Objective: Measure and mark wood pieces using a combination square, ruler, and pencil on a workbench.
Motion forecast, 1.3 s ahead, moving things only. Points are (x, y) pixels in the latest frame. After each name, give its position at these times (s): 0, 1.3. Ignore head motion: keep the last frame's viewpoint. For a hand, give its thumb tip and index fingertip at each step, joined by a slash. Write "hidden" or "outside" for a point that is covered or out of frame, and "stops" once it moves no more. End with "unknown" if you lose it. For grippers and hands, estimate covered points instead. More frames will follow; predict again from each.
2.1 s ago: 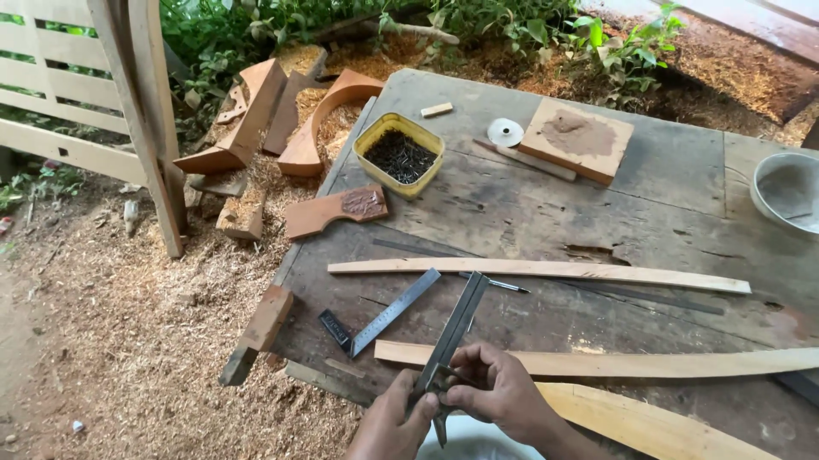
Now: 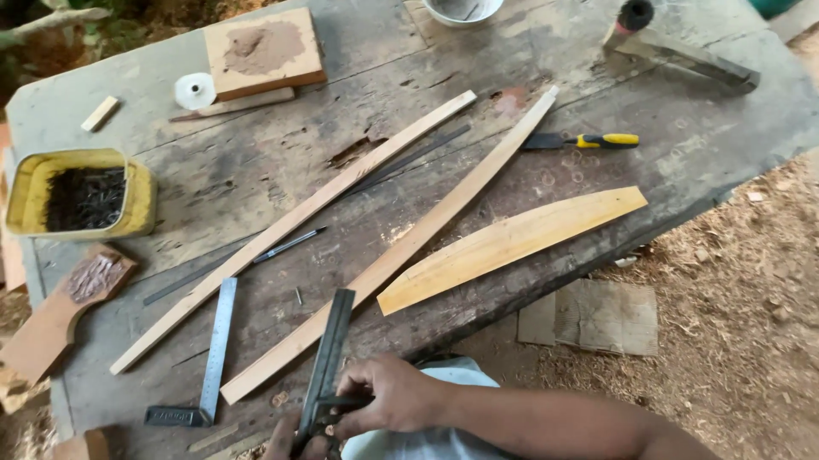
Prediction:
dark metal combination square: (321, 390) (264, 411)
left hand: (320, 438)/(311, 409) (279, 450)/(260, 445)
right hand: (340, 444)/(344, 415) (293, 437)/(288, 411)

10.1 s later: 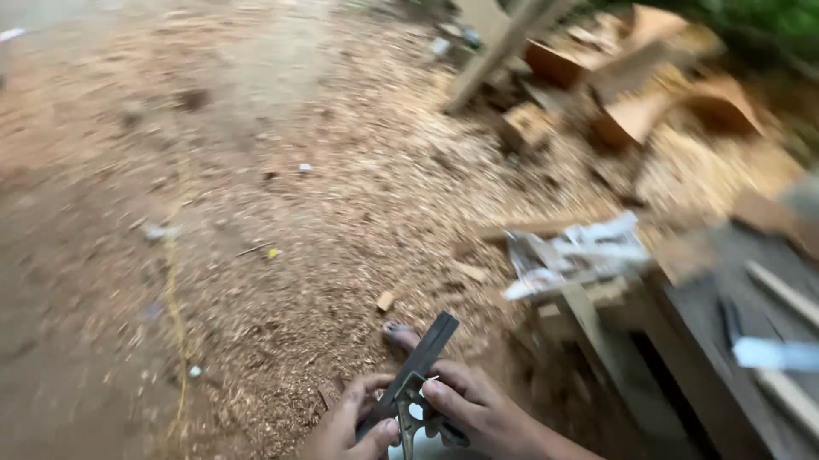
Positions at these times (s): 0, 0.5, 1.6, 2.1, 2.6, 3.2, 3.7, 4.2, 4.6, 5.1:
dark metal combination square: (406, 387) outside outside outside outside outside outside outside outside outside
left hand: (396, 419)/(396, 384) outside outside outside outside outside outside outside outside outside
right hand: (432, 386)/(409, 367) outside outside outside outside outside outside outside outside outside

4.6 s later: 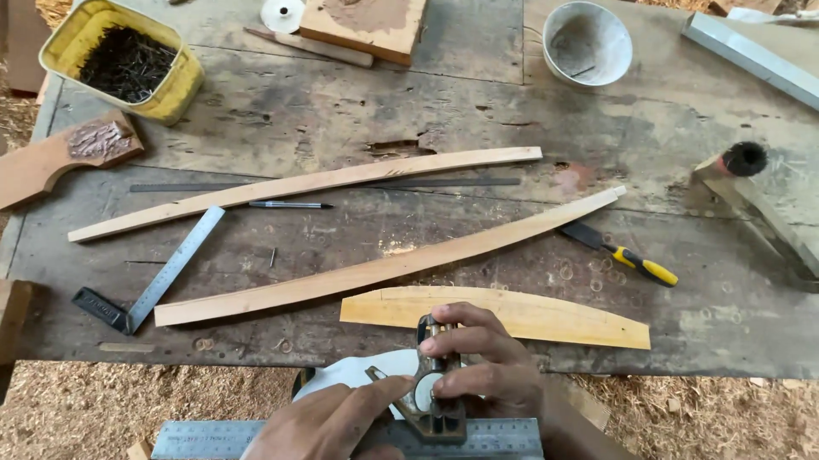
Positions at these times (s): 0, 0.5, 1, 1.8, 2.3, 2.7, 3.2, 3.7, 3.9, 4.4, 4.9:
dark metal combination square: (429, 415) (405, 361) (400, 375) (406, 398) (402, 428) (401, 433) (411, 436) (419, 436) stops
left hand: (396, 453)/(401, 380) (384, 407)/(392, 354) (381, 406)/(386, 370) (394, 416)/(387, 403) (398, 435)/(382, 428) (406, 429)/(387, 431) (412, 429)/(391, 433) (419, 426)/(398, 431) (421, 428)/(400, 434) (417, 430)/(397, 433) (412, 426)/(397, 444)
right hand: (432, 407)/(443, 386) (429, 374)/(427, 353) (425, 377)/(442, 276) (448, 346)/(451, 359) (453, 386)/(457, 396) (444, 373)/(441, 402) (444, 376)/(445, 406) (441, 379)/(450, 407) (440, 382)/(453, 410) (447, 389)/(460, 418) (440, 389)/(455, 419)

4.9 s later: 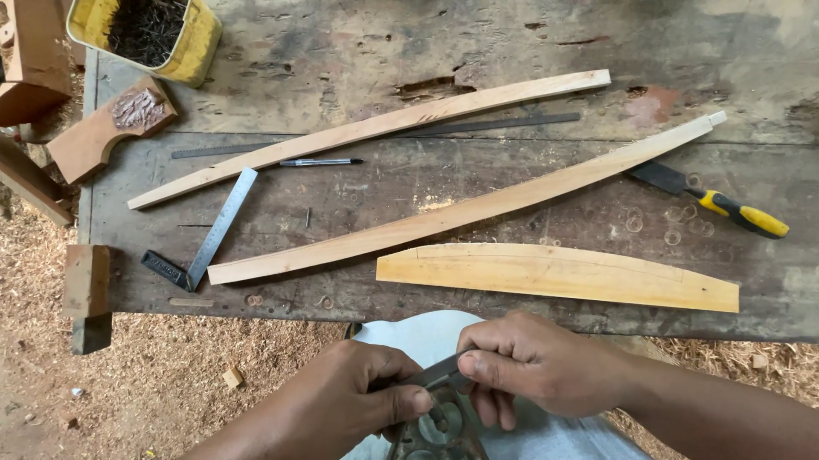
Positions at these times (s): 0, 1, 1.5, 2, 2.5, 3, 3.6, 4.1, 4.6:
left hand: (431, 401)/(419, 412) (429, 397)/(418, 412) (431, 396)/(421, 413) (433, 397)/(423, 415) (432, 396)/(423, 414) (433, 396)/(421, 418) (434, 395)/(425, 413) (434, 393)/(424, 416) (424, 375)/(424, 396)
right hand: (463, 363)/(480, 392) (458, 361)/(474, 393) (459, 362)/(479, 395) (460, 363)/(480, 395) (459, 363)/(479, 395) (459, 365)/(478, 396) (460, 364)/(480, 397) (459, 364)/(479, 396) (452, 345)/(464, 379)

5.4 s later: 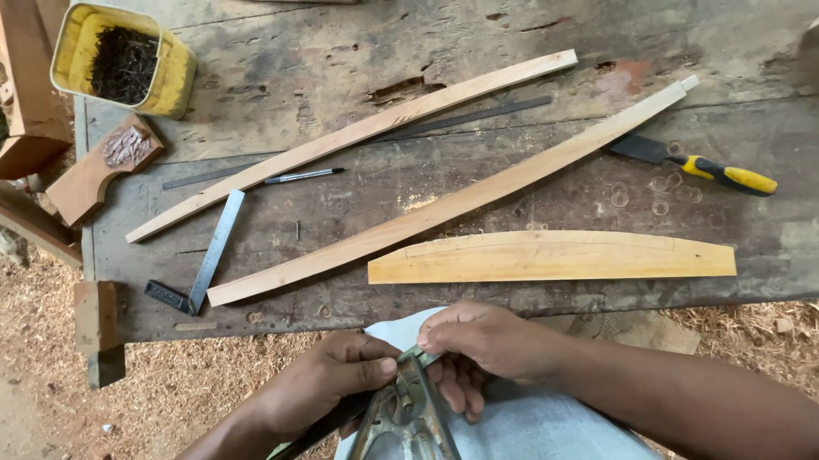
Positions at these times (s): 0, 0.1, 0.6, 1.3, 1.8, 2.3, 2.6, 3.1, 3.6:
dark metal combination square: (398, 406) (398, 405) (397, 405) (398, 338) (375, 304) (387, 305) (391, 305) (392, 306) (379, 305)
left hand: (393, 365)/(404, 394) (393, 364)/(404, 394) (390, 361)/(408, 388) (384, 337)/(388, 328) (370, 308)/(383, 294) (377, 322)/(367, 302) (379, 324)/(368, 302) (386, 324)/(379, 302) (380, 320)/(372, 291)
right hand: (426, 340)/(437, 374) (425, 339)/(436, 373) (423, 336)/(437, 373) (437, 314)/(416, 314) (414, 320)/(409, 279) (403, 333)/(393, 275) (403, 338)/(399, 283) (408, 329)/(408, 283) (404, 334)/(403, 310)

